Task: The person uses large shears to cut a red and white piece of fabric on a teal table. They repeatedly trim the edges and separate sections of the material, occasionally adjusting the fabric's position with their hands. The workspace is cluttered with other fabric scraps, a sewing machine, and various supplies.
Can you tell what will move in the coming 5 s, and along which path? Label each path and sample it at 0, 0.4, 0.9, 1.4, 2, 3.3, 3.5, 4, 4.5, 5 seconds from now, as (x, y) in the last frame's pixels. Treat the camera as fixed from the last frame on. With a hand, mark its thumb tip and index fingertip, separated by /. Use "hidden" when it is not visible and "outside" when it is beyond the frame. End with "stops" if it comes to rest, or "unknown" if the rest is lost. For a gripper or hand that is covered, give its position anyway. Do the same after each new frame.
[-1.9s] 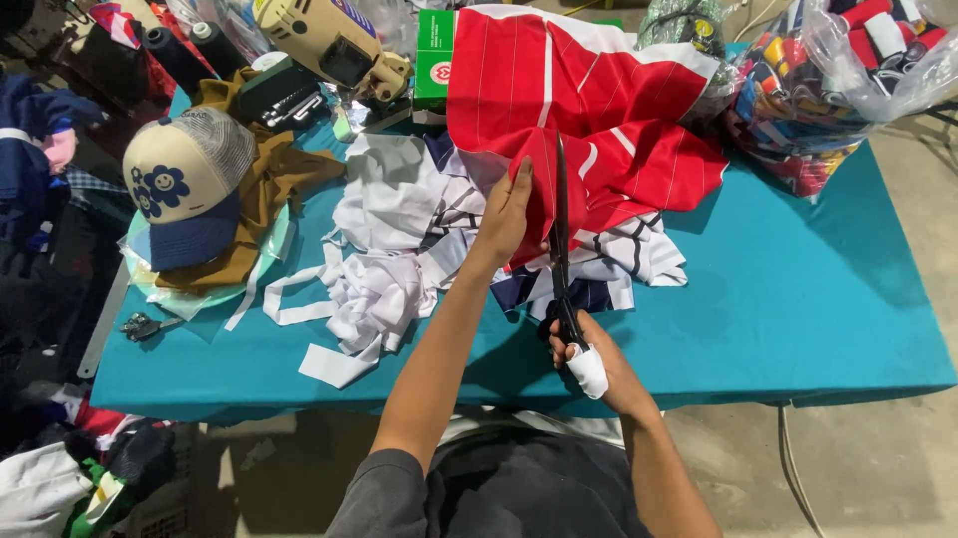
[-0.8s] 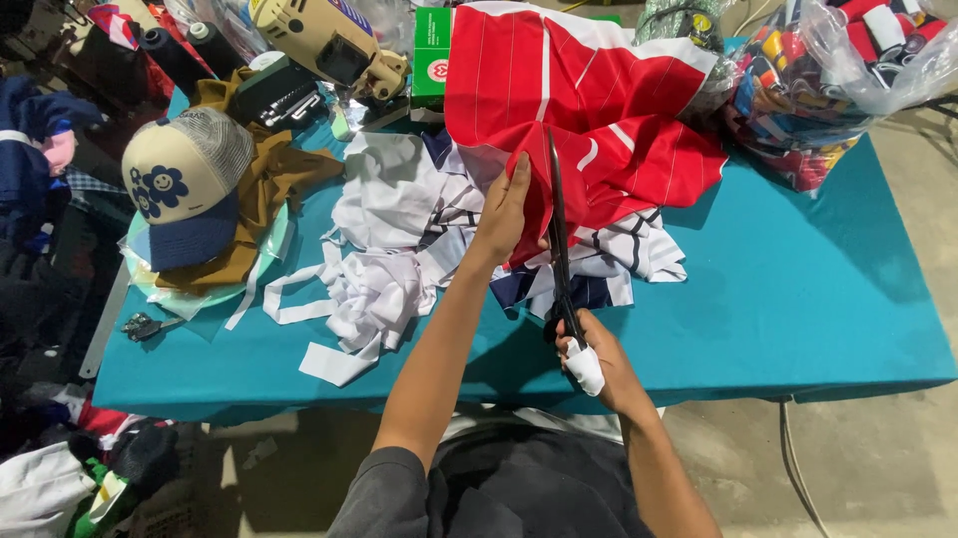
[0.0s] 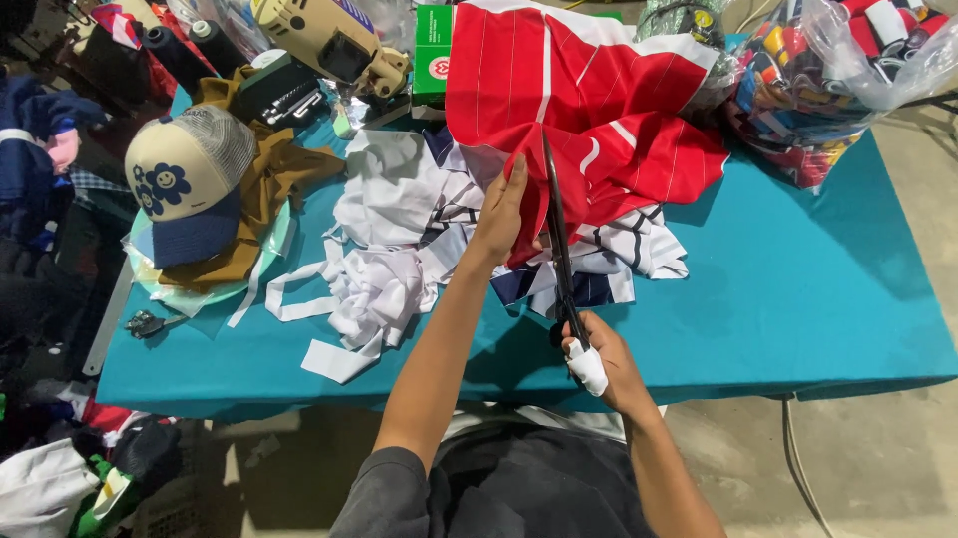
red and white striped fabric: (576, 121) (576, 119) (575, 120) (576, 122) (576, 122) (578, 122) (574, 118) (578, 153) (634, 84) (576, 114)
large black shears with cloth-wrapped handle: (563, 272) (564, 274) (562, 266) (563, 275) (565, 285) (684, 279) stops
left hand: (522, 154)/(544, 177) (526, 159)/(547, 187) (532, 169)/(552, 198) (530, 166)/(553, 195) (532, 174)/(558, 196) (532, 223)/(522, 202) (516, 190)/(512, 178) (511, 256)/(517, 240) (542, 36)/(543, 41) (506, 165)/(508, 157)
right hand: (560, 333)/(560, 340) (561, 345)/(559, 340) (557, 336)/(557, 336) (558, 332)/(559, 337) (555, 338)/(558, 345) (611, 214)/(627, 189) (654, 191)/(649, 186) (664, 293)/(638, 269) (820, 59)/outside (692, 265)/(700, 243)

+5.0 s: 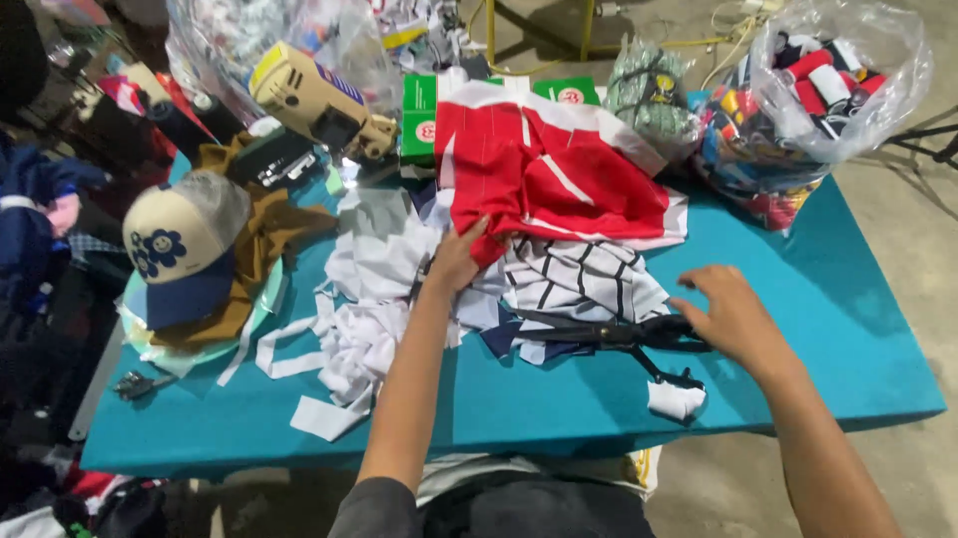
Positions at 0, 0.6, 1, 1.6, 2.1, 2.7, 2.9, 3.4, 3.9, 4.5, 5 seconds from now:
large black shears with cloth-wrapped handle: (614, 335) (569, 322) (556, 317) (502, 309) (462, 306) (585, 357) (562, 341) (545, 346) (537, 354) (493, 337) (480, 315)
left hand: (487, 217)/(489, 208) (488, 220)/(482, 211) (477, 214)/(483, 213) (462, 208)/(479, 217) (470, 211)/(480, 209) (516, 216)/(518, 221) (510, 192)/(517, 192) (500, 199)/(494, 215) (497, 208)/(502, 202) (503, 211)/(515, 220) (501, 213)/(524, 226)
right hand: (669, 308)/(676, 286) (677, 380)/(670, 369) (676, 388)/(678, 341) (666, 386)/(664, 365) (633, 417)/(628, 414) (633, 398)/(611, 419) (631, 392)/(597, 402) (625, 390)/(585, 399) (600, 398)/(576, 414) (571, 364)/(542, 378) (539, 365)/(531, 365)

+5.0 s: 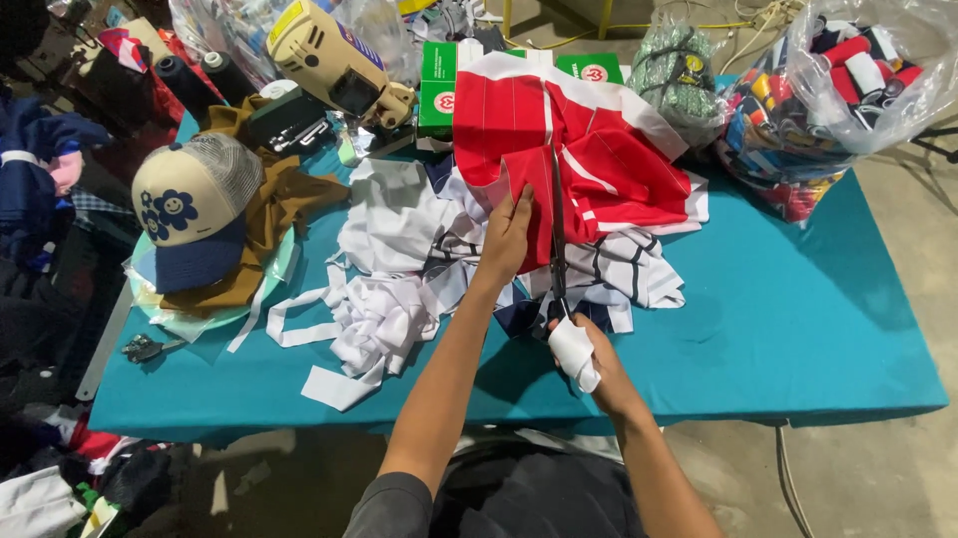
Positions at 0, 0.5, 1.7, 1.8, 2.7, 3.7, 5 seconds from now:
large black shears with cloth-wrapped handle: (560, 279) (561, 276) (558, 282) (558, 283) (556, 284) (623, 334) (563, 304)
left hand: (531, 188)/(553, 203) (531, 186)/(552, 204) (526, 190)/(544, 212) (525, 192)/(543, 213) (520, 193)/(539, 211) (526, 181)/(541, 174) (554, 227)/(551, 234)
right hand: (560, 345)/(550, 344) (563, 341)/(558, 342) (558, 345)/(557, 350) (556, 346)/(555, 351) (551, 348)/(552, 351) (639, 381)/(622, 398) (564, 375)/(558, 372)

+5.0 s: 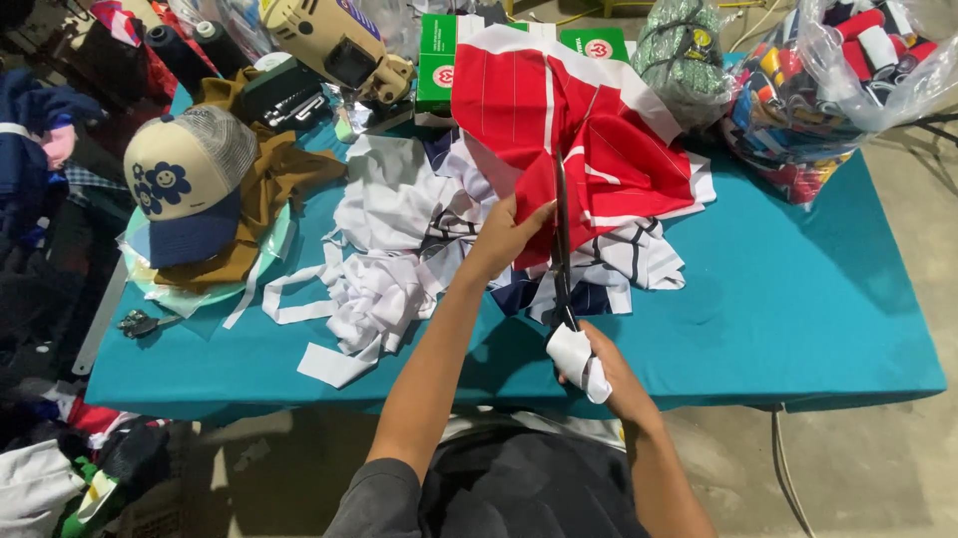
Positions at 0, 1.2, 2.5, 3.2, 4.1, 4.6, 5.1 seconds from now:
left hand: (555, 205)/(551, 213) (526, 178)/(543, 159) (520, 170)/(549, 168) (534, 187)/(563, 205) (527, 188)/(557, 195) stops
right hand: (562, 355)/(556, 352) (561, 346)/(555, 342) (563, 345)/(548, 342) (552, 340)/(546, 331) (556, 334)/(558, 351) (553, 327)/(554, 340) (552, 334)/(545, 348)

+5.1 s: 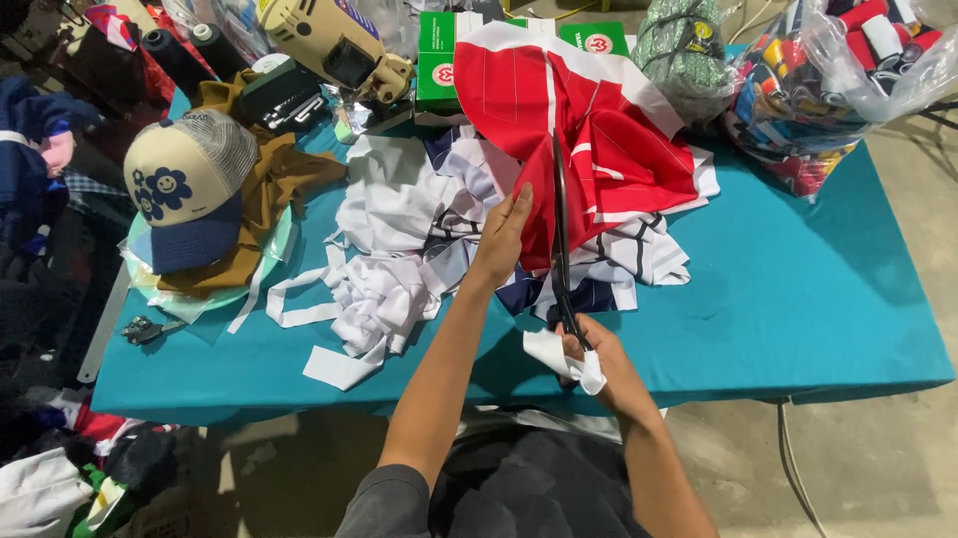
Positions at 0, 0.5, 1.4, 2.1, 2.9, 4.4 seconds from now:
red and white striped fabric: (576, 133) (566, 133) (570, 134) (590, 162) (594, 133) (603, 141)
large black shears with cloth-wrapped handle: (561, 275) (708, 318) (747, 282) stops
left hand: (528, 189)/(554, 194) (472, 164)/(483, 173) (510, 207)/(475, 179) (513, 265)/(513, 239) (490, 163)/(498, 158) (526, 127)/(531, 84)
right hand: (558, 331)/(551, 346) (707, 361)/(705, 362) (666, 189)/(686, 155) (664, 276)/(675, 246) (667, 233)/(689, 192) (517, 223)/(531, 217)

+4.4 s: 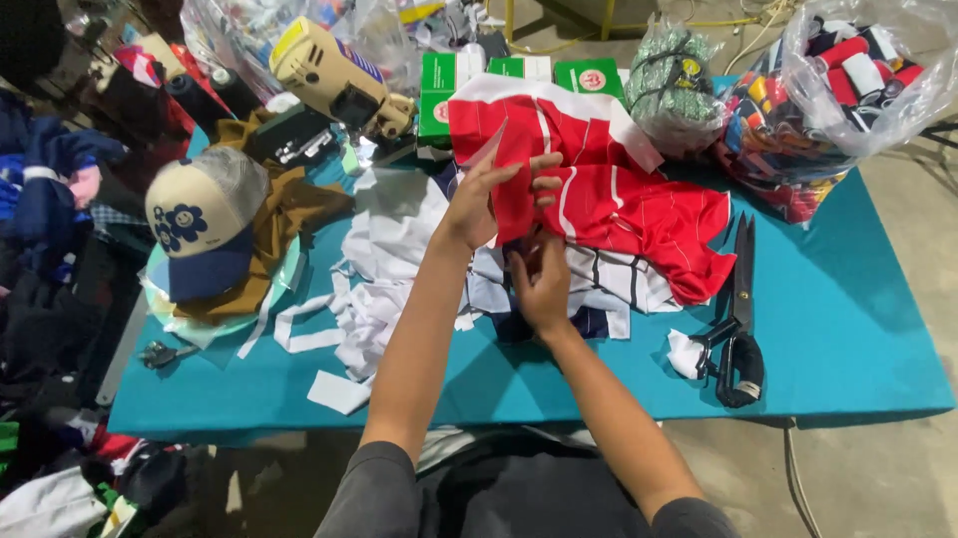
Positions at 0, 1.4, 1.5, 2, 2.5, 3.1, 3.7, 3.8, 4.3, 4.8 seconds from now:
red and white striped fabric: (587, 179) (571, 191) (569, 193) (565, 192) (564, 184) (568, 184) (518, 186) (518, 186) (562, 188) (566, 192)
left hand: (516, 165)/(520, 125) (523, 253)/(515, 215) (496, 236)/(485, 209) (457, 227)/(473, 219) (438, 231)/(430, 192) (512, 228)/(479, 230) (567, 477)/(579, 485) (614, 466)/(633, 469) (510, 215)/(482, 231) (501, 195)/(501, 209)
right hand: (511, 253)/(525, 247) (559, 227)/(555, 218) (555, 226)/(554, 227) (573, 116)/(566, 129) (525, 222)/(510, 218) (717, 349)/(741, 349) (713, 350)/(732, 358) (701, 343)/(721, 353) (696, 340)/(738, 353) (737, 332)/(740, 328)

